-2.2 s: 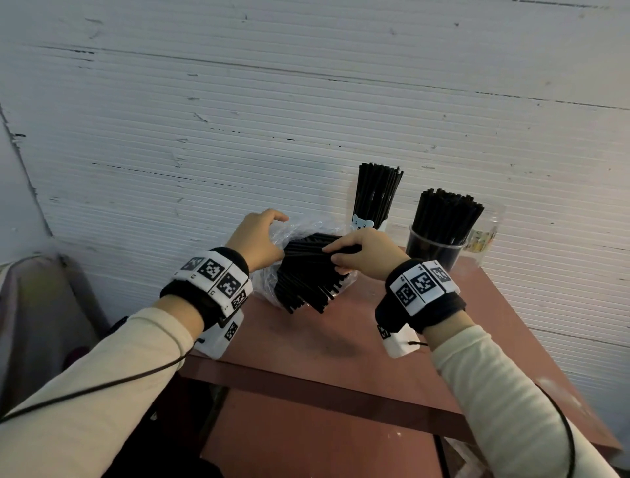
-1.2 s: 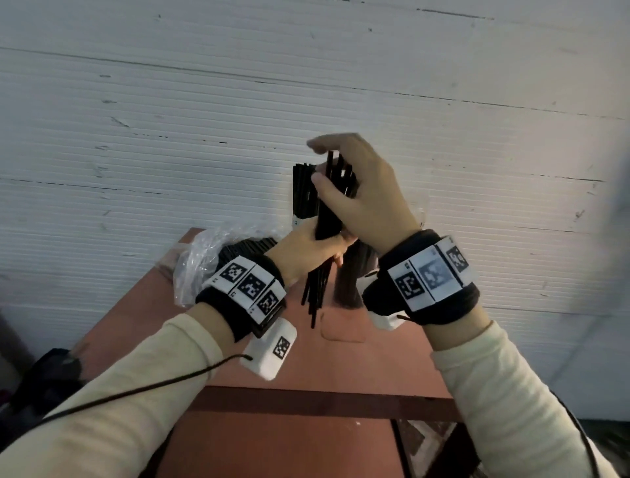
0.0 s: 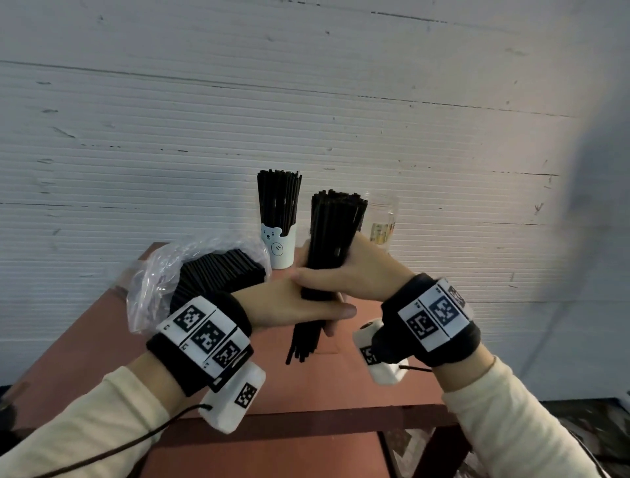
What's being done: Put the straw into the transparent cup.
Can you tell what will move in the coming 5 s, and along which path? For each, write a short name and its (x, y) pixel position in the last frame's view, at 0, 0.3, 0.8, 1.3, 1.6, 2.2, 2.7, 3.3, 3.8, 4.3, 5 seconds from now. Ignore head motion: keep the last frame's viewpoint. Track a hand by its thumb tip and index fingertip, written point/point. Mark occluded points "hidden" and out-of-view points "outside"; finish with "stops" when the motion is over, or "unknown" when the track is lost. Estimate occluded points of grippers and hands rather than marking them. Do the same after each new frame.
bundle of black straws: (321, 274) (395, 163) (378, 161) (373, 165) (363, 178) (346, 201) (343, 213) (344, 230) (344, 225) stops
transparent plastic cup: (302, 279) (302, 279) (335, 267) (333, 270) (333, 272) (325, 278) (325, 286) (329, 294) stops
left hand: (353, 310)/(344, 300) (343, 260)/(299, 202) (347, 260)/(343, 227) (352, 244)/(345, 231) (348, 247)/(346, 234) (344, 269)/(324, 230) stops
right hand: (296, 269)/(301, 272) (367, 153)/(374, 166) (359, 150)/(367, 162) (352, 161)/(363, 172) (341, 172)/(353, 182) (319, 197)/(340, 174) (336, 153)/(330, 135) (339, 178)/(332, 164) (350, 187)/(353, 171) (345, 202)/(343, 187) (333, 188)/(334, 165)

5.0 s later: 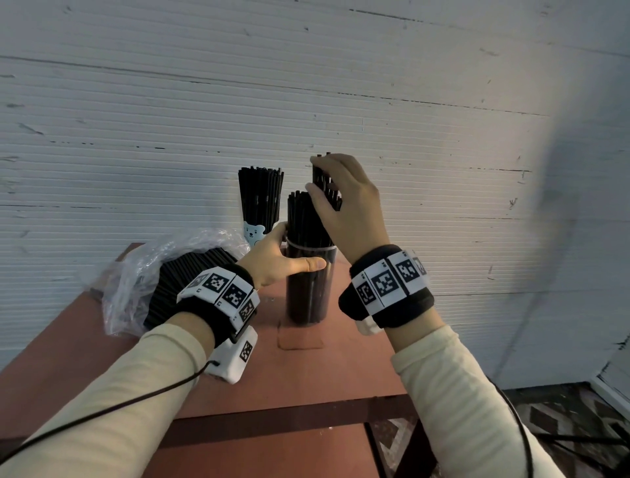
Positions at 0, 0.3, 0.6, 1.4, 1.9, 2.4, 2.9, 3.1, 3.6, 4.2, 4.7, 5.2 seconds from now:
left hand: (328, 261)/(309, 228) (329, 262)/(309, 230) (327, 262)/(309, 232) (325, 271)/(304, 227) (323, 272)/(305, 230) (320, 272)/(306, 230) (314, 271)/(304, 228) (314, 271)/(304, 229) (315, 272)/(305, 229) (308, 271)/(307, 228) (303, 274)/(307, 226) (303, 274)/(307, 228)
right hand: (314, 183)/(314, 160) (312, 186)/(309, 169) (313, 195)/(310, 180) (321, 209)/(331, 206) (318, 228)/(329, 236) (335, 183)/(337, 186) (339, 191)/(347, 203) (337, 192)/(338, 185) (338, 187)/(334, 169) (348, 192)/(337, 181) (337, 194)/(337, 178) (340, 196)/(331, 191)

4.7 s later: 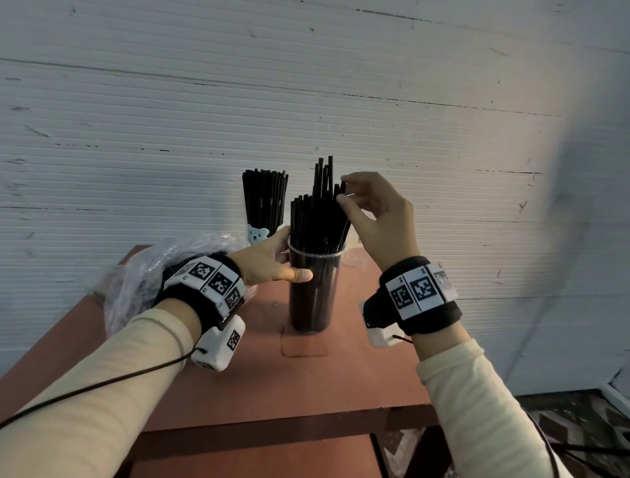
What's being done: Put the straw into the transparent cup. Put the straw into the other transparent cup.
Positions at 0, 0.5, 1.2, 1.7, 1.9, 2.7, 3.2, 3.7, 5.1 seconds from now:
transparent plastic cup: (313, 291) (313, 292) (311, 291) (311, 292) (310, 293) (309, 293) (309, 294) (310, 294) (312, 228)
left hand: (307, 280)/(312, 230) (308, 279)/(312, 232) (306, 278)/(311, 230) (307, 277)/(313, 233) (308, 277)/(314, 234) (308, 278)/(310, 234) (310, 278)/(309, 233) (313, 279)/(306, 234) (281, 235)/(264, 223)
right hand: (343, 198)/(343, 182) (345, 200)/(337, 195) (324, 176)/(323, 145) (326, 178)/(315, 167) (322, 190)/(312, 181) (314, 206)/(310, 187) (317, 205)/(314, 198) (319, 235)/(356, 186) (303, 214)/(331, 203)

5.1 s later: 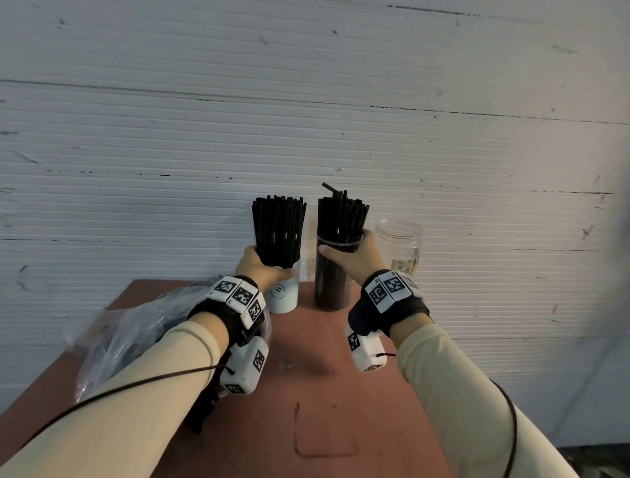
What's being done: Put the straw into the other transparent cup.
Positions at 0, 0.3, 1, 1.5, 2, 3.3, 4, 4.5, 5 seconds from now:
clear jar with yellow label: (398, 254) (398, 254) (381, 284) (310, 358) (240, 471) stops
bundle of black straws: hidden hidden hidden hidden hidden (196, 318) (261, 309) (277, 354) (272, 338)
left hand: (296, 273)/(277, 257) (295, 272)/(278, 259) (206, 290)/(209, 267) (122, 358)/(177, 325) (99, 332)/(142, 305) (136, 332)/(148, 285) (284, 335)/(268, 341) (314, 405)/(308, 378) (325, 381)/(295, 401)
right hand: (322, 249)/(356, 233) (349, 241)/(389, 216) (368, 257)/(409, 244) (301, 310)/(341, 282) (185, 307)/(198, 288) (201, 344)/(184, 334) (220, 339)/(215, 259) (247, 312)/(237, 300) (229, 332)/(289, 213)

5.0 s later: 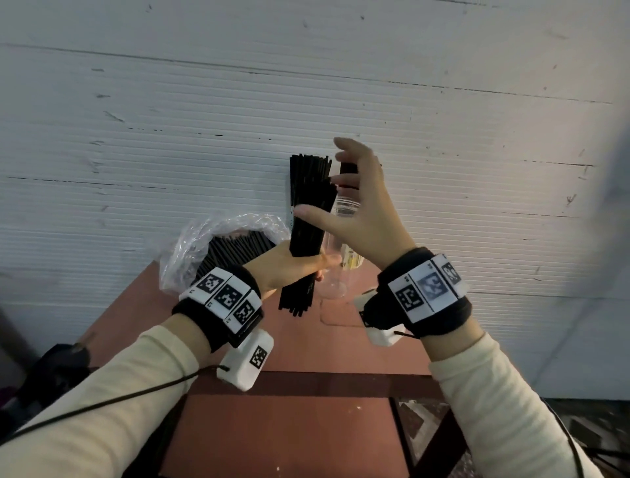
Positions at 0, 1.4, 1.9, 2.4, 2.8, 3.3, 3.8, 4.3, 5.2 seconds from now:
bundle of black straws: (307, 248) (340, 215) (337, 234) (332, 229) stops
bundle of black straws: hidden hidden hidden hidden hidden hidden (237, 261) (238, 256) (305, 227)
left hand: (347, 258)/(327, 270) (361, 229)/(336, 201) (363, 226)/(339, 201) (253, 220)/(262, 199) (191, 256)/(214, 230) (188, 243)/(212, 218) (190, 247)/(212, 219) (190, 253)/(209, 223) (329, 238)/(314, 253)
right hand: (299, 207)/(333, 144) (313, 197)/(345, 200) (325, 188)/(339, 182) (274, 204)/(267, 206) (254, 282)/(250, 266) (215, 267)/(222, 254) (234, 272)/(226, 264) (240, 257)/(229, 250) (291, 197)/(285, 153)

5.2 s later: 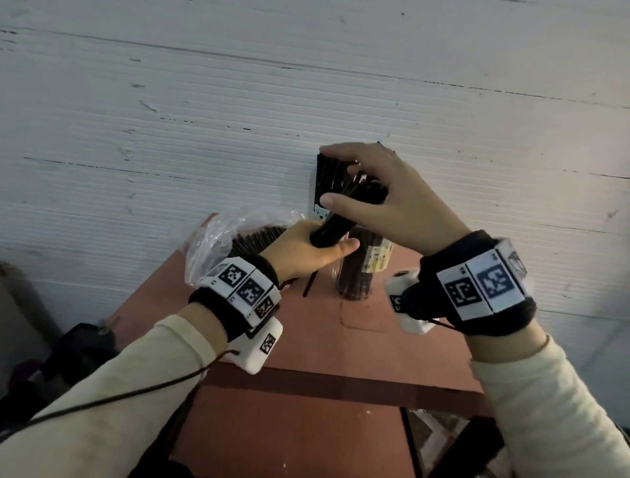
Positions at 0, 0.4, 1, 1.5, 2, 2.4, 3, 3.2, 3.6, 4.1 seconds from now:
bundle of black straws: (335, 227) (325, 253) (322, 247) (361, 241) (438, 142) (393, 180) (369, 228) (369, 230) hidden hidden
left hand: (357, 239)/(340, 254) (358, 258)/(353, 260) (356, 252)/(337, 275) (385, 285)/(382, 269) (383, 243)/(354, 193) (383, 243)/(363, 200) (380, 243)/(361, 201) (381, 242)/(364, 200) (339, 238)/(329, 198) (225, 243)/(241, 222)
right hand: (325, 195)/(321, 150) (310, 192)/(309, 188) (314, 199)/(332, 162) (340, 230)/(346, 233) (421, 124)/(433, 129) (366, 172)/(380, 179) (366, 168)/(353, 168) (362, 180)/(356, 160) (353, 175)/(341, 160) (242, 260)/(250, 257)

